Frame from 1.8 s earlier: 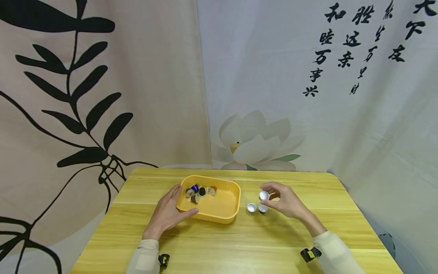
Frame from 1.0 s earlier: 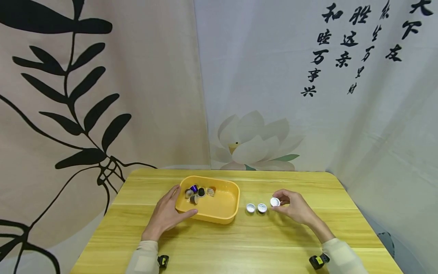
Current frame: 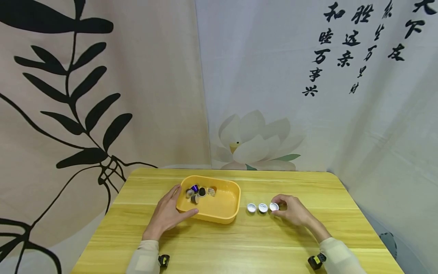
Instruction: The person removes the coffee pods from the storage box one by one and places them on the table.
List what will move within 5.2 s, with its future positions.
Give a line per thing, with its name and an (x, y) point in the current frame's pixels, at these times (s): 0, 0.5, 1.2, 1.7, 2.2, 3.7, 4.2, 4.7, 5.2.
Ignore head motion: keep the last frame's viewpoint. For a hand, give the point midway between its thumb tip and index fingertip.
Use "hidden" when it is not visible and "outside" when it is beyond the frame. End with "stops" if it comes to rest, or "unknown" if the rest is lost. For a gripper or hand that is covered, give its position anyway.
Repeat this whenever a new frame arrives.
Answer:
right hand: (267, 209) (266, 209) (266, 208) (265, 205) (266, 197) (228, 188) (217, 190) (211, 192) (208, 194)

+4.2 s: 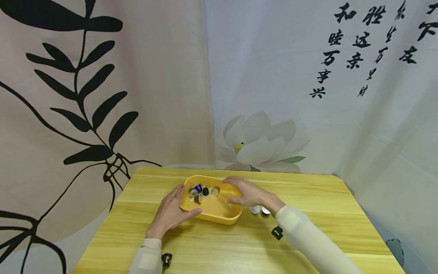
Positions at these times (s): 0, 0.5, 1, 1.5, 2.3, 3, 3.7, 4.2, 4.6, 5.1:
gold coffee pod with foil lid: (216, 191) (216, 191) (216, 191) (216, 194) (216, 198) (216, 197) (221, 192) (225, 193) (235, 192) (253, 197)
right hand: (221, 191) (215, 192) (212, 194) (212, 195) (212, 199) (211, 195) (215, 193) (220, 194) (229, 194) (246, 198)

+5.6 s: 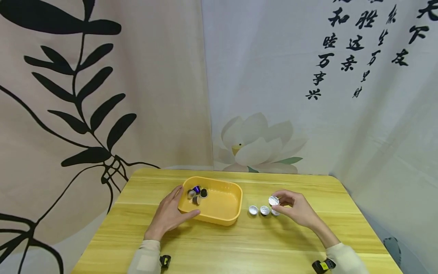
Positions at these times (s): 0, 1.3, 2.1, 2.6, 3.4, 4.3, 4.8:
gold coffee pod with foil lid: (274, 201) (287, 209) (287, 211) (286, 210) (286, 211) hidden hidden
right hand: (267, 202) (280, 210) (279, 212) (279, 210) (279, 207) (268, 195) (248, 191)

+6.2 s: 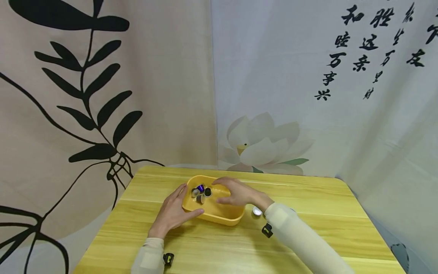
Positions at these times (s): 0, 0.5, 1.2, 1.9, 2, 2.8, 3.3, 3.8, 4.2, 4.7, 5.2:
dark gray coffee pod with foil lid: (201, 199) (201, 199) (201, 200) (206, 201) (206, 201) (209, 197) (211, 193) (215, 191) (217, 191) (220, 191) (226, 190)
right hand: (210, 192) (200, 198) (197, 200) (201, 203) (202, 203) (204, 199) (206, 194) (210, 193) (212, 192) (214, 192) (218, 193)

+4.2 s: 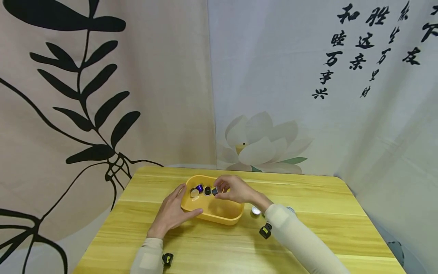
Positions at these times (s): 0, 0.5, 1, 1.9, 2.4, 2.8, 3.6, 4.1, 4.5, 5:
dark gray coffee pod with foil lid: (216, 191) (219, 191) (224, 190) (242, 186) (254, 189) (258, 198) (260, 216) (261, 219) stops
right hand: (210, 192) (212, 192) (217, 192) (234, 188) (245, 191) (250, 198) (254, 217) (254, 221) stops

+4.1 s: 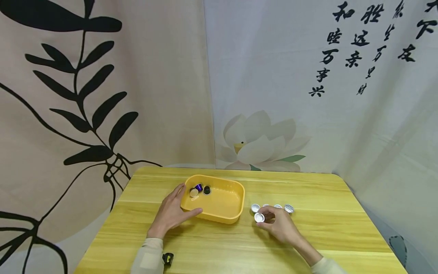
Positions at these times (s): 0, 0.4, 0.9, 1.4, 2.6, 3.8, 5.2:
right hand: (253, 219) (252, 221) (251, 221) (251, 221) (260, 205) (229, 186) (202, 189)

